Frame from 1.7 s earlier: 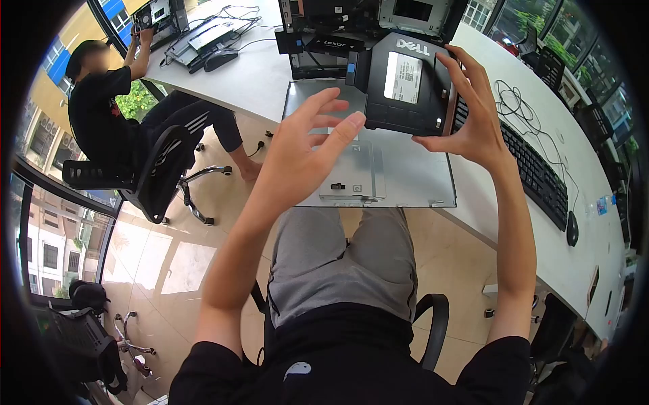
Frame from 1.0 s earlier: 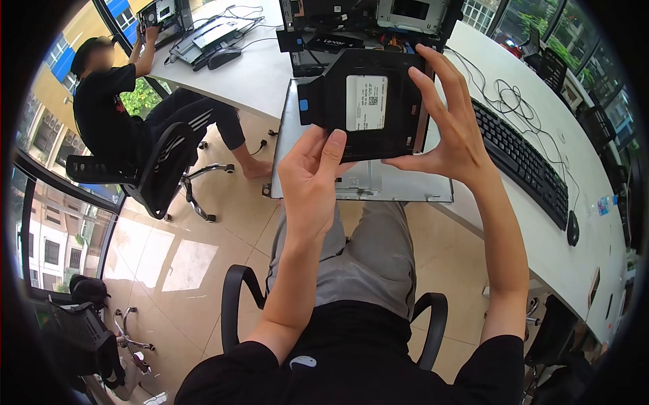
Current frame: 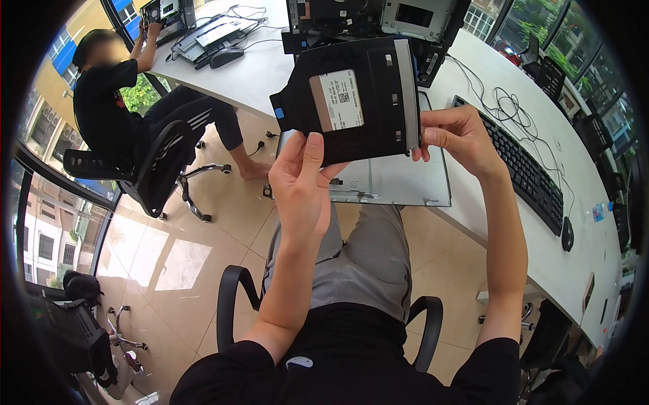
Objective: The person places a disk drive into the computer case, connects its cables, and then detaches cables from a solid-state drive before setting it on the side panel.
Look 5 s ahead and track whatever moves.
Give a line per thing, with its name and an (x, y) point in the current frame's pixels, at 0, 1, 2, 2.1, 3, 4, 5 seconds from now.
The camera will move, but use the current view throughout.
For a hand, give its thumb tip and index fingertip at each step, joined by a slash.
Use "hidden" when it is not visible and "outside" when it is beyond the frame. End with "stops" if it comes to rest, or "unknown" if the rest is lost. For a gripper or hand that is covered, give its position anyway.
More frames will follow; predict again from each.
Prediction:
black optical disk drive with white label: (351, 100) (363, 105) (377, 112) (377, 113) (382, 109) (432, 13) (417, 3)
left hand: (309, 136)/(320, 133) (323, 139)/(328, 153) (339, 143)/(342, 160) (338, 143)/(341, 159) (346, 142)/(350, 155) outside (377, 14)/outside
right hand: (421, 135)/(406, 128) (429, 123)/(415, 83) (395, 164)/(415, 66) (396, 163)/(414, 66) (401, 158)/(408, 76) (437, 54)/outside (420, 38)/outside

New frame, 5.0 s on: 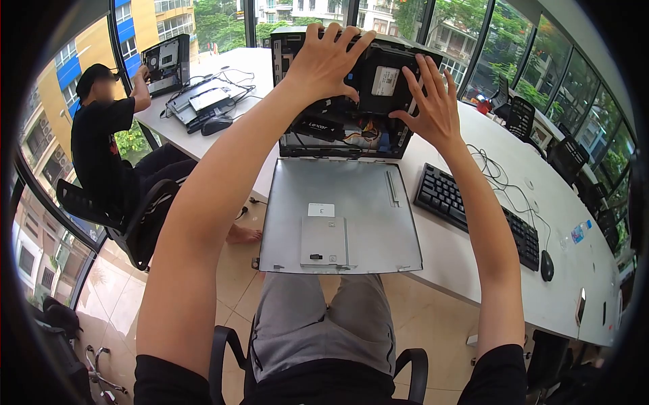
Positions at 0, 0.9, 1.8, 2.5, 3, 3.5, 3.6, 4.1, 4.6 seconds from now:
left hand: (353, 95)/(370, 33) (362, 95)/(369, 34) (367, 86)/(369, 33) (371, 79)/(365, 34) (373, 72)/(366, 33) (375, 82)/(350, 53) (379, 82)/(350, 61) (376, 79)/(349, 66) (368, 78)/(348, 63)
right hand: (392, 115)/(403, 66) (422, 86)/(442, 74) (426, 66)/(427, 70) (427, 72)/(433, 71) (417, 86)/(423, 82) (416, 86)/(422, 86) (415, 86)/(423, 85) (420, 87)/(427, 87) (426, 91)/(427, 87)

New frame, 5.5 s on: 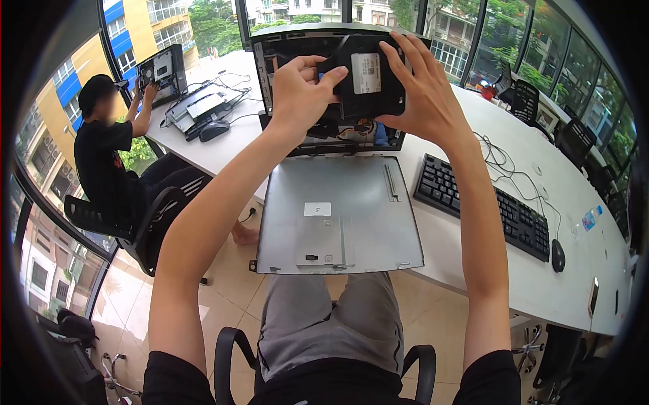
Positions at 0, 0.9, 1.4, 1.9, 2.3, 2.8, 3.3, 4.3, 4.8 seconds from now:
black optical disk drive with white label: (371, 76) (377, 73) (377, 74) (377, 73) (378, 72) (383, 73) stops
left hand: (344, 72)/(326, 62) (352, 70)/(348, 21) (348, 76)/(348, 24) (345, 78)/(348, 24) (349, 79)/(349, 24) (352, 77)/(346, 24) (354, 89)/(351, 24) (359, 84)/(349, 26) (362, 80)/(357, 43)
right hand: (381, 113)/(381, 43) (386, 104)/(382, 52) (382, 105)/(383, 55) (382, 105)/(386, 57) (388, 104)/(388, 57) (412, 77)/(423, 68) (403, 92)/(407, 84) (415, 98)/(411, 84) (426, 89)/(425, 79)

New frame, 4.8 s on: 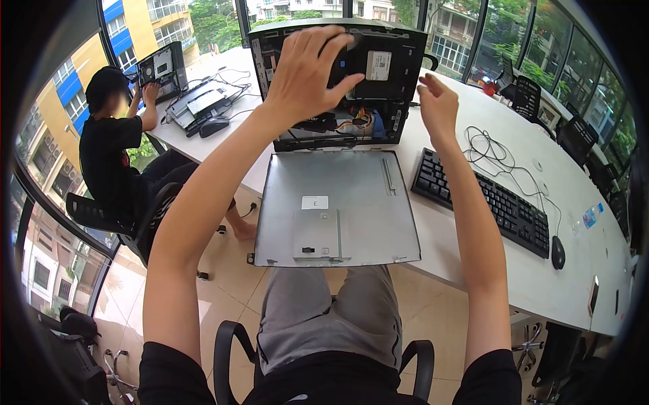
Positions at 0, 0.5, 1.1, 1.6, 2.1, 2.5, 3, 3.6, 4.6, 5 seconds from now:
black Lexar solid-state drive: (317, 124) (321, 123) (329, 138) (323, 151) (323, 158) (326, 162) (309, 160) (315, 155) (291, 160) (292, 169)
multicolored power cable with black connectors: (359, 122) (357, 120) (355, 118) (353, 127) (355, 137) (356, 146) (354, 144) (353, 144) (359, 136) (357, 139)
left hand: (357, 74)/(351, 38) (305, 135)/(312, 121) (312, 150)/(320, 133) (332, 167)/(316, 135) (331, 175)/(329, 137) (332, 180)/(335, 141) (316, 177)/(315, 138) (322, 174)/(317, 135) (301, 180)/(295, 139) (302, 185)/(295, 147)
right hand: (424, 83)/(423, 73) (346, 131)/(344, 120) (353, 140)/(347, 132) (353, 149)/(343, 141) (354, 137)/(350, 128) (352, 153)/(351, 148) (372, 129)/(368, 130) (352, 160)/(338, 138) (365, 143)/(359, 125) (361, 137)/(362, 119)

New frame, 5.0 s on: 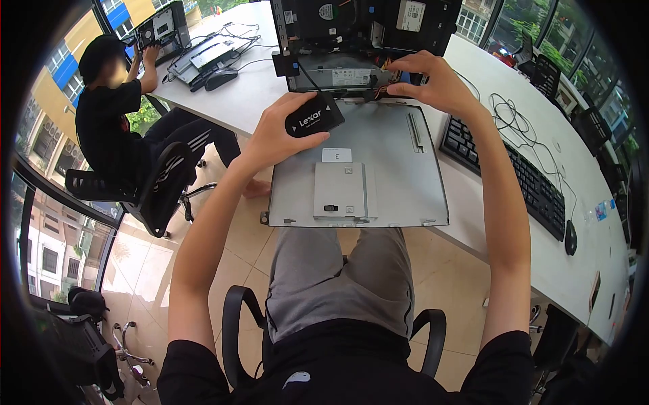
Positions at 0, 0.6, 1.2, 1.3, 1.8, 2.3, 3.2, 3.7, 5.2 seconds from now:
black Lexar solid-state drive: (312, 117) (313, 110) (312, 115) (309, 115) (305, 114) (308, 111) (307, 117) (307, 117) (302, 100)
black SATA data cable: (308, 76) (308, 76) (308, 76) (308, 76) (308, 96) (313, 98) (328, 104) (332, 104) (338, 69)
left hand: (323, 136)/(315, 94) (319, 122)/(307, 88) (317, 129)/(306, 89) (315, 131)/(305, 88) (306, 137)/(304, 88) (303, 141)/(304, 89) (304, 146)/(311, 96) (306, 147)/(313, 96) (309, 117)/(300, 78)
right hand: (391, 87)/(391, 69) (373, 85)/(370, 74) (381, 29)/(378, 18) (377, 31)/(371, 21) (339, 85)/(335, 73) (334, 100)/(329, 86) (328, 110)/(322, 97) (330, 112)/(322, 99) (388, 99)/(376, 81)

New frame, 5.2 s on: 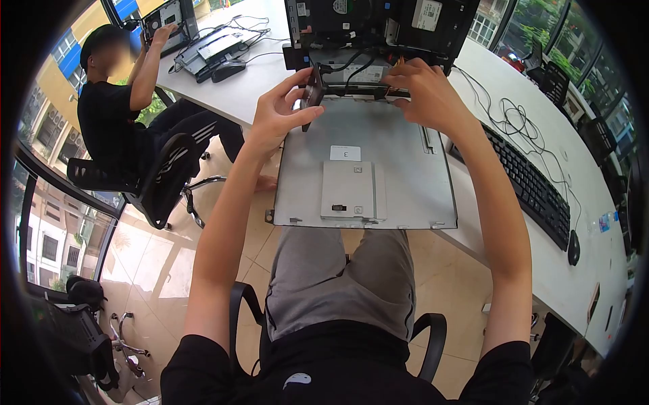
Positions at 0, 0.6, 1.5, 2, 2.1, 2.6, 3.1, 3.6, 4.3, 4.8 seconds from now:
black Lexar solid-state drive: (312, 95) (332, 99) (346, 101) stops
multicolored power cable with black connectors: (392, 85) (386, 85) (385, 95) stops
left hand: (319, 112)/(311, 72) (346, 122)/(336, 75) (365, 124)/(353, 78) stops
right hand: (400, 98)/(389, 79) (395, 95)/(392, 82) (388, 103)/(383, 88) (390, 104)/(386, 91) (391, 104)/(387, 92) (390, 104)/(385, 91) stops

